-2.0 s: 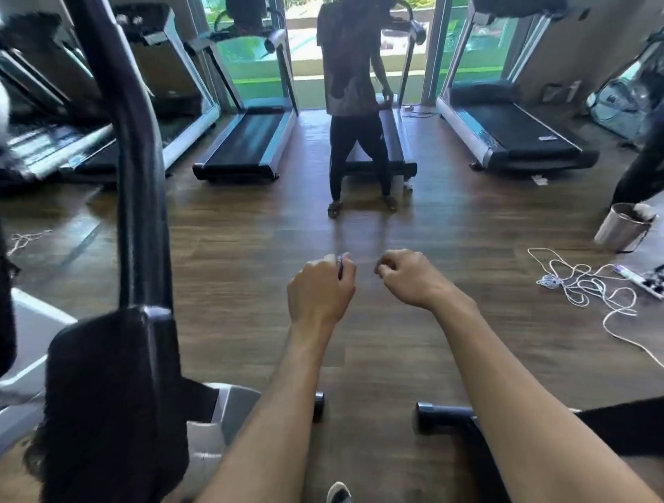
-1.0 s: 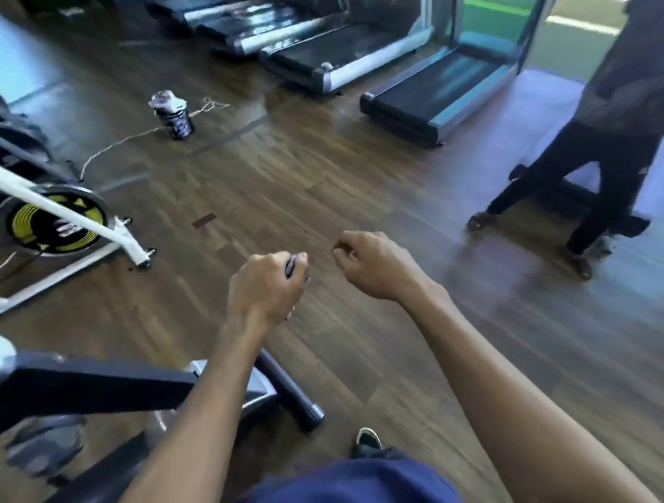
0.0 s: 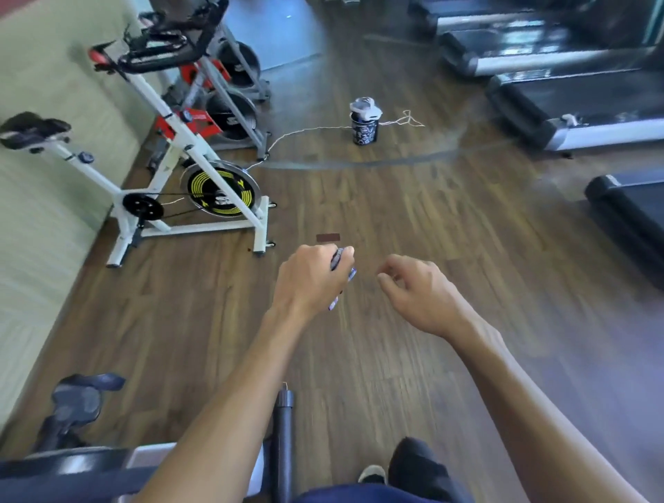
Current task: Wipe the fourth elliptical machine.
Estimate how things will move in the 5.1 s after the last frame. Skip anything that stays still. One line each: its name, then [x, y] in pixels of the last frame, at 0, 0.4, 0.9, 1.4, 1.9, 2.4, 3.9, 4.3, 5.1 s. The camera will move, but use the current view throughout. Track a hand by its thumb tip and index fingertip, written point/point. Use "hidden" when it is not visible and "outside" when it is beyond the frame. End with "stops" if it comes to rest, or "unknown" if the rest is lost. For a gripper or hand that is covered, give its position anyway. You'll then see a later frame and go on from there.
blue and white checkered rag: [340, 270] [292, 174] [168, 149] [10, 142] outside outside outside outside outside
left hand: [343, 249]/[325, 276] [287, 154]/[284, 179] [147, 130]/[164, 150] outside outside outside outside outside outside
right hand: [384, 274]/[380, 280] [319, 164]/[317, 171] [180, 140]/[177, 146] [31, 148]/[17, 146] outside outside outside outside outside

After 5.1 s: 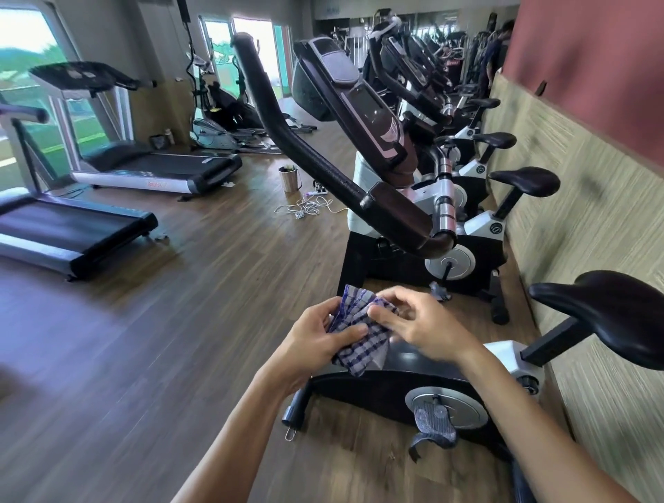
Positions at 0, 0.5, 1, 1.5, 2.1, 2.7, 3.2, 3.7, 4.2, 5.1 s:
blue and white checkered rag: [360, 330] [290, 140] [259, 79] [256, 100] hidden hidden hidden hidden [382, 155] [276, 126]
left hand: [368, 327]/[367, 309] [296, 164]/[281, 151] [240, 83]/[238, 79] [234, 34]/[251, 29] [232, 34]/[250, 33] [244, 38]/[252, 36] [243, 37]/[252, 33] [240, 36]/[249, 34] [269, 86]/[267, 64] [259, 75]/[266, 48]
right hand: [366, 312]/[369, 307] [300, 136]/[315, 138] [257, 54]/[262, 56] [254, 98]/[278, 65] [255, 96]/[277, 64] [266, 120]/[296, 106] [308, 157]/[338, 158] [311, 174]/[349, 168] [384, 117]/[382, 148] [273, 127]/[287, 112]

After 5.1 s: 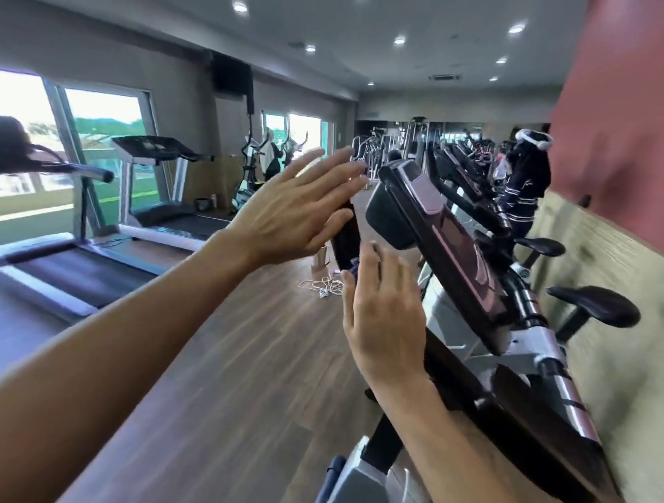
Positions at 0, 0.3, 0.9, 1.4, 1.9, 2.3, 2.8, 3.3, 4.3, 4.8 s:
blue and white checkered rag: [355, 267] [352, 262] [324, 261] [337, 268] [349, 274] [399, 327] [414, 379] [458, 441] [392, 336] [380, 299]
left hand: [347, 208]/[356, 176] [341, 181]/[360, 170] [322, 161]/[351, 174] [291, 140]/[326, 171] [291, 184]/[321, 198] [349, 242]/[357, 202] [343, 259]/[337, 220] [343, 262]/[325, 224] [343, 260]/[347, 221] [310, 253]/[341, 215]
right hand: [353, 270]/[370, 248] [344, 265]/[385, 233] [331, 241]/[371, 219] [340, 196]/[343, 181] [330, 260]/[346, 243] [391, 331]/[401, 324] [392, 343]/[392, 331] [444, 378]/[422, 386] [387, 337]/[383, 330] [358, 274]/[347, 260]

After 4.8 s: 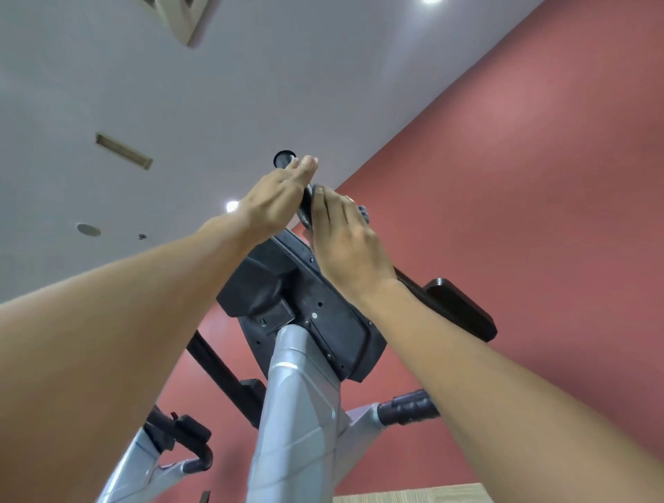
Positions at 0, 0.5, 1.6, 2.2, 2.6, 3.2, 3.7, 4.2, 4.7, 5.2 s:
blue and white checkered rag: [362, 215] [367, 219] [391, 281] [389, 254] [394, 280] [417, 263] [470, 296] [463, 283] [476, 315] [445, 370]
left hand: [315, 159]/[320, 164] [285, 148]/[318, 173] [354, 210]/[330, 223] [361, 214]/[350, 212] [346, 220]/[356, 198] [347, 239]/[345, 242] [356, 246]/[360, 257] [362, 251]/[345, 271] [366, 263]/[344, 271] [399, 294]/[391, 307]
right hand: [313, 223]/[330, 188] [320, 226]/[339, 197] [390, 245]/[387, 276] [375, 237]/[393, 263] [358, 262]/[394, 281] [403, 251]/[397, 260] [460, 284]/[419, 276] [451, 265]/[405, 260] [485, 314]/[461, 308] [490, 357]/[455, 363]

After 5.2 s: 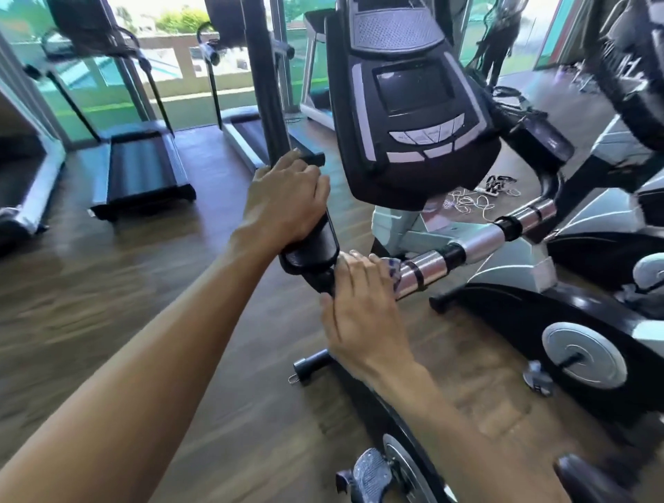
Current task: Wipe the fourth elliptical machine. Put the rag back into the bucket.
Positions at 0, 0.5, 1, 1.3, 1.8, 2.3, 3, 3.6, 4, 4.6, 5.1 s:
blue and white checkered rag: [392, 272] [341, 279] [375, 277] hidden hidden hidden hidden hidden hidden [210, 362] [167, 270]
left hand: [320, 171]/[314, 183] [322, 174]/[314, 184] [321, 176]/[311, 186] [322, 184]/[311, 175] [324, 188]/[313, 179] [324, 190]/[312, 185] [325, 190]/[313, 186] [324, 194]/[309, 187] [327, 195]/[319, 180] [166, 311]/[169, 329] [122, 267]/[123, 279]
right hand: [327, 291]/[341, 262] [335, 275]/[354, 267] [377, 274]/[378, 263] [402, 262]/[396, 262] [415, 242]/[433, 258] [369, 277]/[368, 278] [350, 274]/[354, 281] [381, 267]/[380, 272] [367, 263]/[366, 273] [201, 326]/[216, 342] [162, 249]/[174, 268]

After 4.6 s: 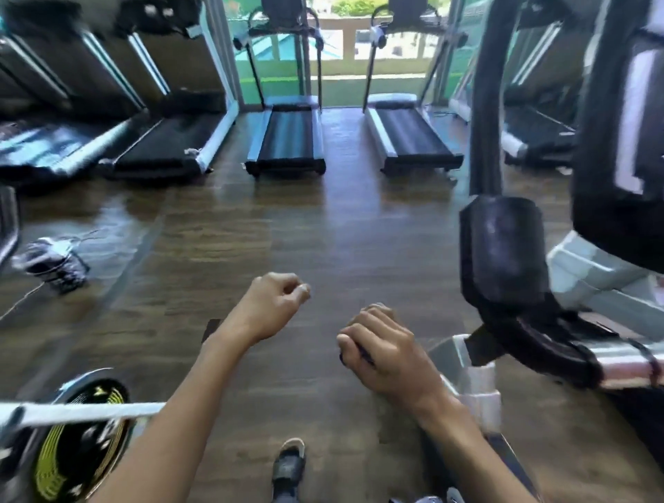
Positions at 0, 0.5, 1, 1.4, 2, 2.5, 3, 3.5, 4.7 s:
blue and white checkered rag: [344, 358] [308, 240] [366, 170] [409, 133] [458, 99] [499, 86] [536, 75] [587, 74] outside
left hand: [311, 286]/[307, 302] [272, 226]/[270, 236] [347, 168]/[340, 174] [397, 133]/[392, 140] [453, 99]/[448, 105] [496, 83]/[489, 87] [532, 73]/[527, 77] [585, 76]/[579, 81] outside
right hand: [348, 319]/[352, 337] [310, 220]/[313, 240] [370, 156]/[370, 174] [413, 120]/[410, 137] [466, 90]/[460, 103] [506, 77]/[502, 88] [543, 68]/[536, 77] [595, 68]/[588, 78] outside

